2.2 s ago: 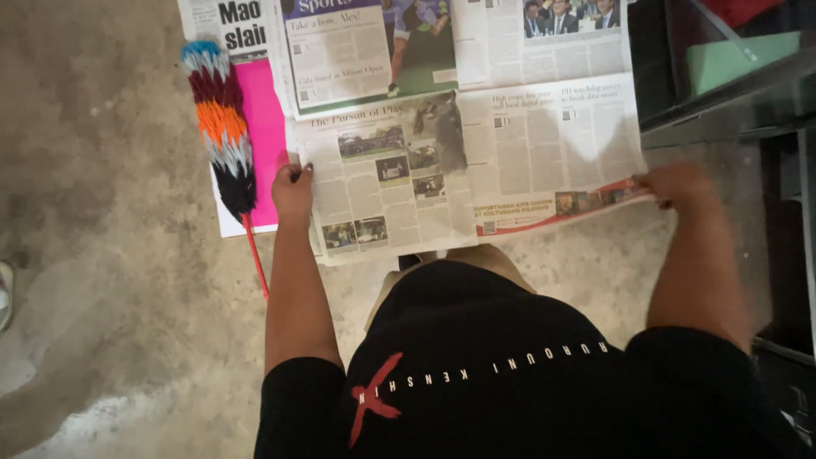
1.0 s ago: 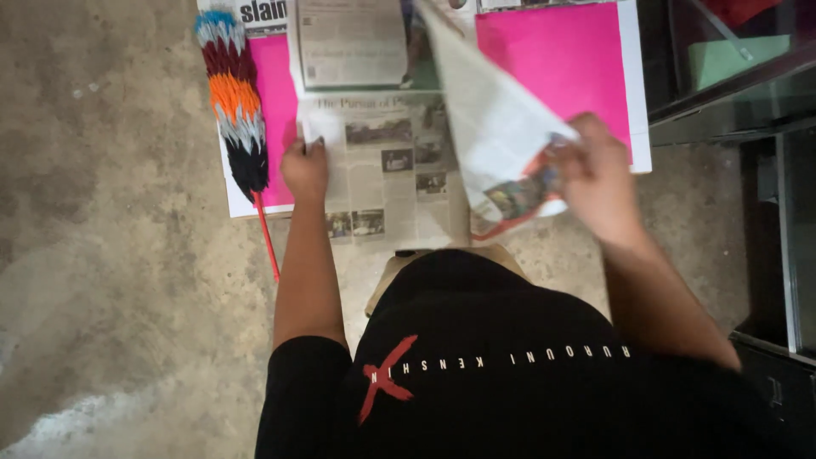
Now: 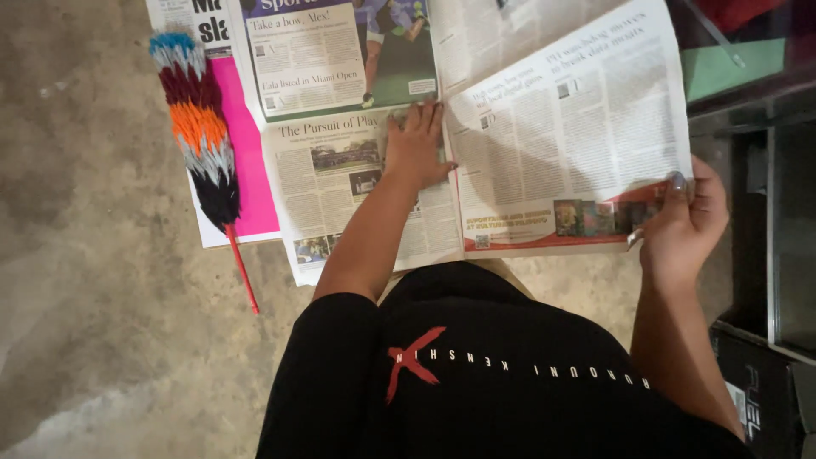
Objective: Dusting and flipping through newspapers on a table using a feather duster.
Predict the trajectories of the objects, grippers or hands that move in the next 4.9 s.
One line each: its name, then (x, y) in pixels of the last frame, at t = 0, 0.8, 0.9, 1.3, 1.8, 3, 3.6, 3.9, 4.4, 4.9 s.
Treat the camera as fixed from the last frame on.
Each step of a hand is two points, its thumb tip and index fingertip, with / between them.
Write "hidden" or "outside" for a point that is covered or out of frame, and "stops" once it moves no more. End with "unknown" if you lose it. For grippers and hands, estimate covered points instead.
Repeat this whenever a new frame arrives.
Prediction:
multicolored feather duster with red handle: (203, 143) (203, 143) (203, 143) (242, 128) (262, 172) outside outside (502, 38) (459, 148) (462, 151)
broadsheet newspaper with sports and business pages: (445, 102) (423, 63) stops
left hand: (451, 166)/(436, 107) (257, 207)/(198, 207) (241, 229)/(194, 235) (286, 256)/(281, 248) (293, 277)/(296, 277) (278, 129)/(276, 130) (316, 139)/(310, 134) (440, 191)/(436, 175) (449, 216)/(453, 174) (448, 215)/(455, 170)
right hand: (672, 178)/(670, 163) (573, 161)/(592, 138) (513, 178)/(519, 147) (430, 201)/(430, 164) (431, 199)/(431, 161) (434, 204)/(432, 165) (433, 198)/(431, 162) (448, 173)/(450, 166) (512, 245)/(509, 219) (534, 246)/(527, 227)

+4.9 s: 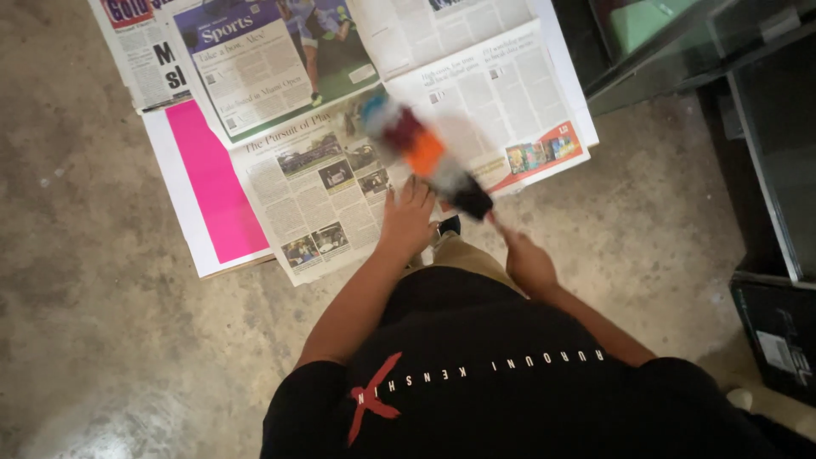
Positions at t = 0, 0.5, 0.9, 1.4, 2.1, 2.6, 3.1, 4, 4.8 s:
multicolored feather duster with red handle: (436, 163) (468, 78) (479, 9) outside (349, 69) (190, 161) (177, 192) stops
broadsheet newspaper with sports and business pages: (384, 84) (384, 84) (384, 84) (384, 84) (384, 84) (384, 84) (388, 91) (391, 102) (400, 97)
left hand: (436, 225)/(433, 181) (436, 227)/(436, 185) (437, 226)/(438, 186) (435, 219)/(436, 183) (413, 182)/(409, 165) (237, 250)/(229, 248) (316, 242)/(292, 217) (309, 212)/(313, 203) (267, 194)/(264, 202)
right hand: (526, 241)/(516, 223) (521, 189)/(516, 168) (509, 132)/(508, 101) (541, 52)/(544, 36) (423, 173)/(416, 154) (564, 146)/(594, 141) (586, 156)/(600, 145) (330, 212)/(323, 214) (576, 148)/(602, 157)

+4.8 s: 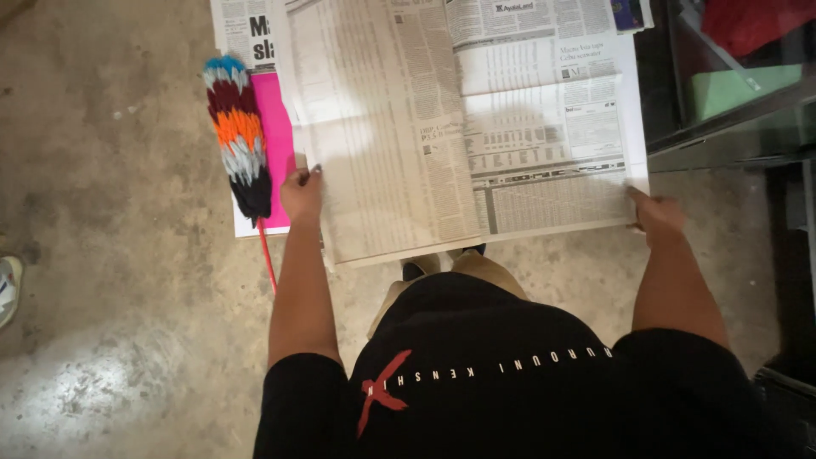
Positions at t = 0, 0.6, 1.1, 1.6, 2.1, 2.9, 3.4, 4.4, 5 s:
multicolored feather duster with red handle: (241, 143) (241, 143) (241, 143) (241, 143) (241, 143) (325, 178) (273, 190) (257, 74) (439, 75)
broadsheet newspaper with sports and business pages: (462, 102) (461, 118) (461, 113) (462, 115) (457, 113) (446, 106) (441, 103) (444, 105) (444, 110)
left hand: (316, 169)/(311, 176) (314, 183)/(309, 187) (307, 178)/(304, 186) (307, 180)/(300, 182) (279, 240)/(246, 247) (335, 287)/(336, 288) (296, 298)/(296, 297) (266, 182)/(264, 186) (425, 205)/(424, 197)
right hand: (629, 186)/(653, 200) (609, 108)/(608, 119) (584, 64)/(578, 55) (581, 66)/(575, 58) (599, 66)/(593, 52) (618, 62)/(616, 38) (616, 60)/(613, 39) (620, 89)/(636, 41) (451, 191)/(446, 186)

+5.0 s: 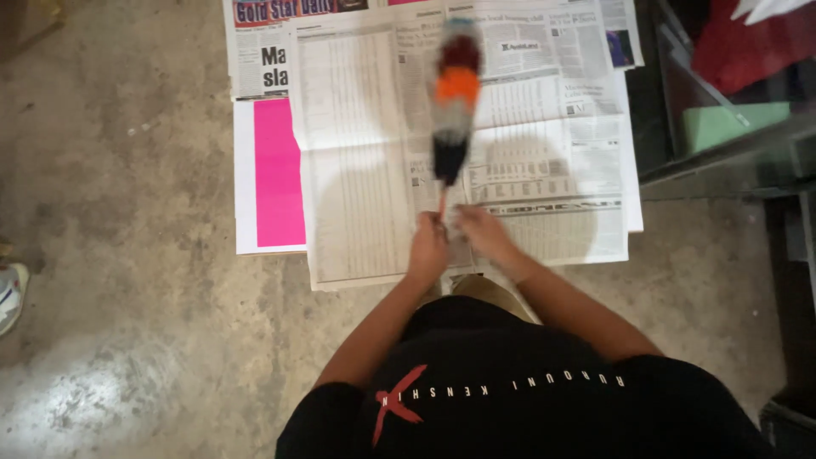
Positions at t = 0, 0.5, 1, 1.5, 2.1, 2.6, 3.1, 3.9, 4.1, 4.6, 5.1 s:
multicolored feather duster with red handle: (454, 105) (496, 165) (601, 204) (570, 205) (569, 117) (540, 46) (575, 65) (340, 142) (254, 154) (261, 166) (261, 166)
left hand: (437, 226)/(436, 218) (476, 243)/(480, 207) (479, 247)/(479, 209) (476, 247)/(478, 210) (478, 244)/(482, 209) (475, 243)/(481, 209) (473, 242)/(479, 208) (361, 233)/(359, 221) (285, 239)/(274, 232) (332, 232)/(322, 213) (388, 239)/(381, 211)
right hand: (462, 213)/(457, 208) (522, 269)/(522, 250) (588, 308)/(594, 286) (592, 305)/(598, 295) (573, 218)/(576, 200) (543, 167)/(560, 127) (587, 167)/(594, 145) (507, 224)/(512, 207) (604, 218)/(645, 211) (623, 225)/(638, 215) (617, 209)/(625, 211)

